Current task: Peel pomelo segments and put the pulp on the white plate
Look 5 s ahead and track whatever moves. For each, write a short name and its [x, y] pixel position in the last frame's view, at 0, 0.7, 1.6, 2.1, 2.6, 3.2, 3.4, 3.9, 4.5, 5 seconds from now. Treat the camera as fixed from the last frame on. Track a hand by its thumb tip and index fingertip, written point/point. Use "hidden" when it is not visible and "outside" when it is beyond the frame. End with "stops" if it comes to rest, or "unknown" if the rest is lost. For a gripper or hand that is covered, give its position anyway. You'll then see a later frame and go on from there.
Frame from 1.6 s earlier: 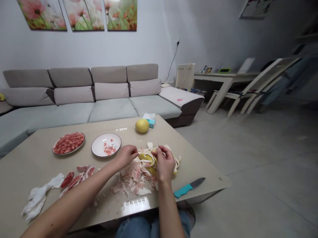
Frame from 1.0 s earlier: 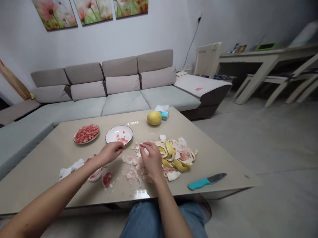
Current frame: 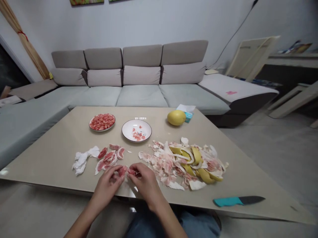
small pink pomelo pulp piece: [124, 171] [135, 174] [137, 172] [137, 173] [136, 171] [135, 171] [136, 171] [142, 173] [142, 173] [142, 176]
left hand: [123, 175]/[123, 166] [133, 174]/[131, 170] [138, 175]/[134, 165] [139, 177]/[135, 168] [136, 173]/[135, 167] [137, 172]/[135, 165] [138, 175]/[135, 166] [140, 177]/[141, 172] [140, 169]/[145, 170] [142, 174]/[143, 177]
right hand: [130, 172]/[129, 171] [140, 172]/[137, 176] [144, 175]/[140, 175] [142, 179]/[138, 177] [151, 170]/[147, 173] [156, 167]/[150, 165] [151, 169]/[148, 172] [147, 174]/[142, 176] [147, 177]/[144, 179] [146, 177]/[145, 180]

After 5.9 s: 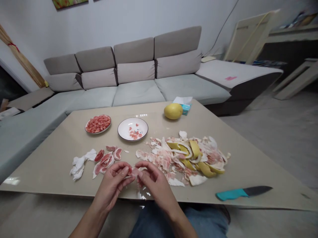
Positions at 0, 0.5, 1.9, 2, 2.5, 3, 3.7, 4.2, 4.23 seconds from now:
small pink pomelo pulp piece: [133, 172] [133, 173] [125, 171] [126, 172] [135, 171] [138, 172] [140, 172] [136, 172] [135, 171]
left hand: [129, 167]/[129, 166] [132, 169]/[130, 167] [127, 172]/[129, 167] [130, 172]/[130, 164] [138, 174]/[136, 169] [138, 174]/[139, 170] [142, 171]/[142, 167] [141, 174]/[140, 170] [141, 174]/[140, 170]
right hand: [137, 170]/[136, 168] [136, 170]/[135, 174] [154, 164]/[150, 165] [152, 165]/[149, 166] [139, 172]/[137, 176] [142, 170]/[140, 177] [142, 169]/[139, 173] [146, 164]/[144, 172] [147, 163]/[145, 171]

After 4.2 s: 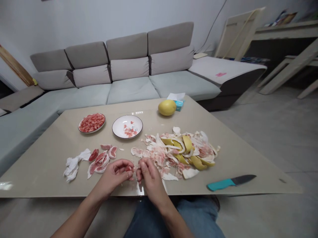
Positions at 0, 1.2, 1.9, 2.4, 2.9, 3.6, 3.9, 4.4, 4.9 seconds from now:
small pink pomelo pulp piece: [130, 169] hidden [125, 125] [126, 134] [127, 146] [128, 147] [126, 148] [128, 149] [130, 148]
left hand: [135, 172]/[135, 167] [133, 125]/[132, 124] [127, 123]/[127, 121] [128, 134]/[128, 132] [128, 147]/[126, 143] [125, 144]/[124, 141] [126, 145]/[126, 142] [127, 145]/[125, 143] [122, 141]/[121, 138]
right hand: [140, 161]/[139, 169] [148, 163]/[142, 158] [146, 164]/[141, 161] [141, 146]/[140, 138] [126, 143]/[126, 145] [130, 143]/[130, 145] [127, 146]/[127, 146] [129, 146]/[129, 146] [131, 146]/[130, 146]

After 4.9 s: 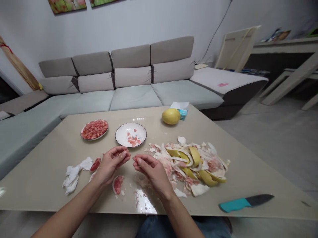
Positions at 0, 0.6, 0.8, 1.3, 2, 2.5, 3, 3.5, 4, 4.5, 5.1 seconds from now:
small pink pomelo pulp piece: [136, 161] [142, 158] [141, 155] [139, 158] [139, 160] [136, 161] [135, 164] [134, 164] [133, 164] [138, 162] [140, 159]
left hand: [127, 152]/[126, 148] [136, 140]/[135, 138] [139, 155]/[139, 154] [136, 156]/[139, 157] [133, 159]/[136, 161] [136, 163]/[136, 162] [134, 159]/[134, 161] [134, 161]/[133, 159] [132, 163]/[131, 162] [129, 157]/[128, 156] [135, 136]/[134, 136]
right hand: [138, 158]/[135, 157] [144, 154]/[143, 153] [144, 154]/[144, 153] [142, 156]/[142, 156] [142, 157]/[140, 155] [136, 163]/[136, 160] [136, 163]/[137, 162] [136, 164]/[135, 163] [135, 166]/[133, 163] [140, 161]/[139, 158] [140, 158]/[139, 154]

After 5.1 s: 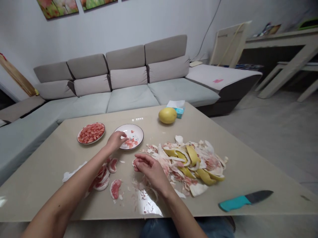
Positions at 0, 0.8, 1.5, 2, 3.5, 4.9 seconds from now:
small pink pomelo pulp piece: [135, 163] [132, 174] [130, 179] [128, 183] [127, 185] [124, 189]
left hand: [131, 138]/[129, 138] [131, 176]/[133, 169] [138, 189]/[140, 190] [128, 179]/[129, 178] [126, 182]/[126, 180] [123, 184]/[125, 184]
right hand: [135, 161]/[135, 157] [133, 174]/[131, 171] [149, 163]/[145, 160] [130, 184]/[127, 176] [130, 185]/[127, 187] [132, 187]/[127, 187]

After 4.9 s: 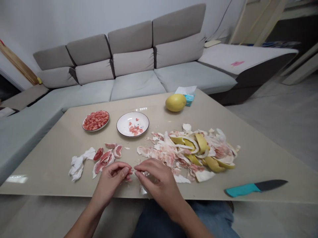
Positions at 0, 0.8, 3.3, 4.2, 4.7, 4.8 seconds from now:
red pomelo segment with white membrane: hidden hidden hidden [105, 166] [124, 170] [126, 170]
left hand: [130, 168]/[131, 168] [133, 168]/[135, 174] unknown
right hand: [138, 171]/[133, 170] [142, 172]/[140, 177] [153, 157]/[149, 148] [139, 165]/[138, 158] [131, 174]/[131, 167] [133, 172]/[132, 170]

